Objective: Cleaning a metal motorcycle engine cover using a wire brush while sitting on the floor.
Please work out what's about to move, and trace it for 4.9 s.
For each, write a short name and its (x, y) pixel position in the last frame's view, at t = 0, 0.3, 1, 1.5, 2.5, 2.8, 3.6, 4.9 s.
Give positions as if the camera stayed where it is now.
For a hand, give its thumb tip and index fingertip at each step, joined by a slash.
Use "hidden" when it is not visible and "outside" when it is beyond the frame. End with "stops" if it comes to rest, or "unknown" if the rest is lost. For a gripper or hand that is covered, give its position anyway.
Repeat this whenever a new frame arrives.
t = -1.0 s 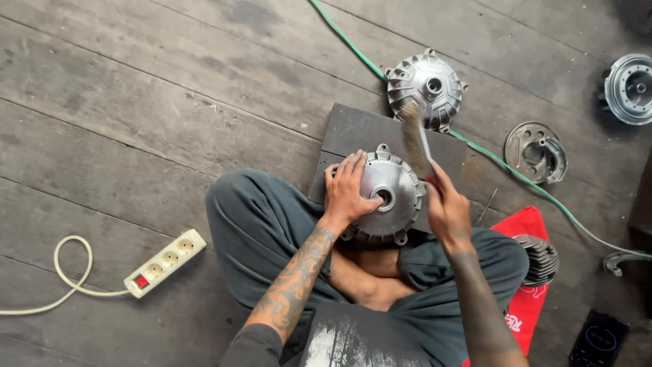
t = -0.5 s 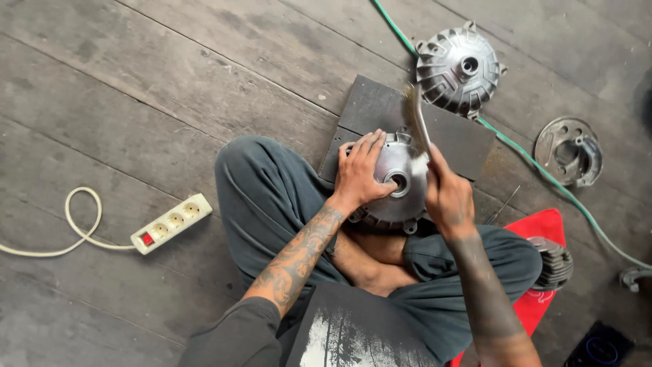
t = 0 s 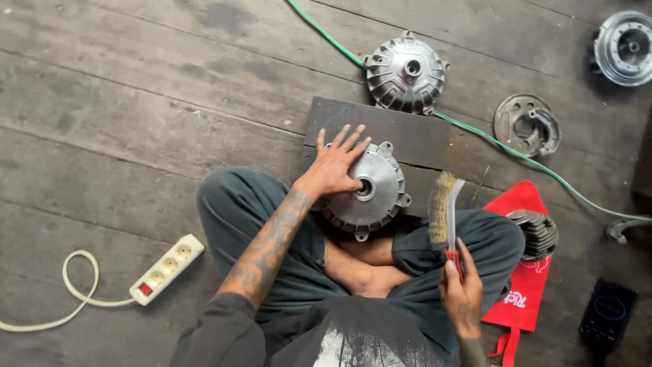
wire brush with red handle: (448, 226) (425, 195) (397, 144) (399, 145) (423, 168) (411, 134) (398, 140) (425, 182)
left hand: (361, 188)/(371, 139) (360, 189)/(343, 147) (362, 189)/(351, 148) (363, 190)/(352, 150) (366, 187)/(354, 146) (364, 188)/(353, 145) (364, 187)/(353, 146) (390, 182)/(375, 138)
right hand: (450, 263)/(457, 239) (438, 230)/(435, 205) (415, 177)/(408, 154) (416, 175)/(409, 152) (441, 200)/(435, 178) (427, 170)/(424, 147) (414, 168)/(406, 145) (433, 213)/(431, 189)

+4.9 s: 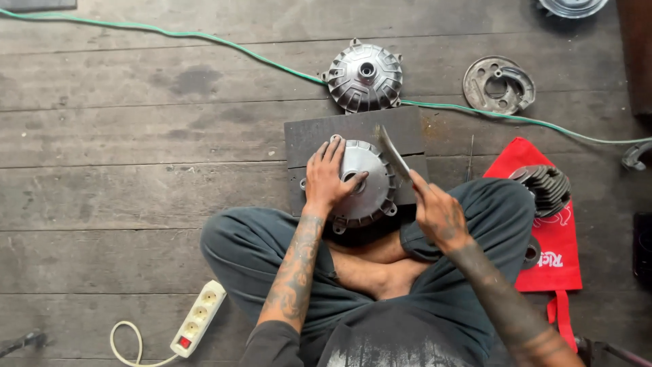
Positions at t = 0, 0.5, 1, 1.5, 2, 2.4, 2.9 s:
wire brush with red handle: (400, 166) (395, 151) (386, 134) (388, 132) (481, 197) (418, 220) (410, 187)
left hand: (368, 176)/(343, 141) (364, 168)/(341, 139) (364, 167)/(341, 139) (364, 163)/(345, 139) (350, 176)/(322, 163) (367, 184)/(346, 153) (361, 168)/(338, 147)
right hand: (417, 192)/(408, 171) (411, 178)/(404, 157) (403, 161)/(395, 141) (405, 158)/(398, 137) (482, 236)/(490, 209) (430, 258)/(429, 230) (423, 222)/(420, 197)

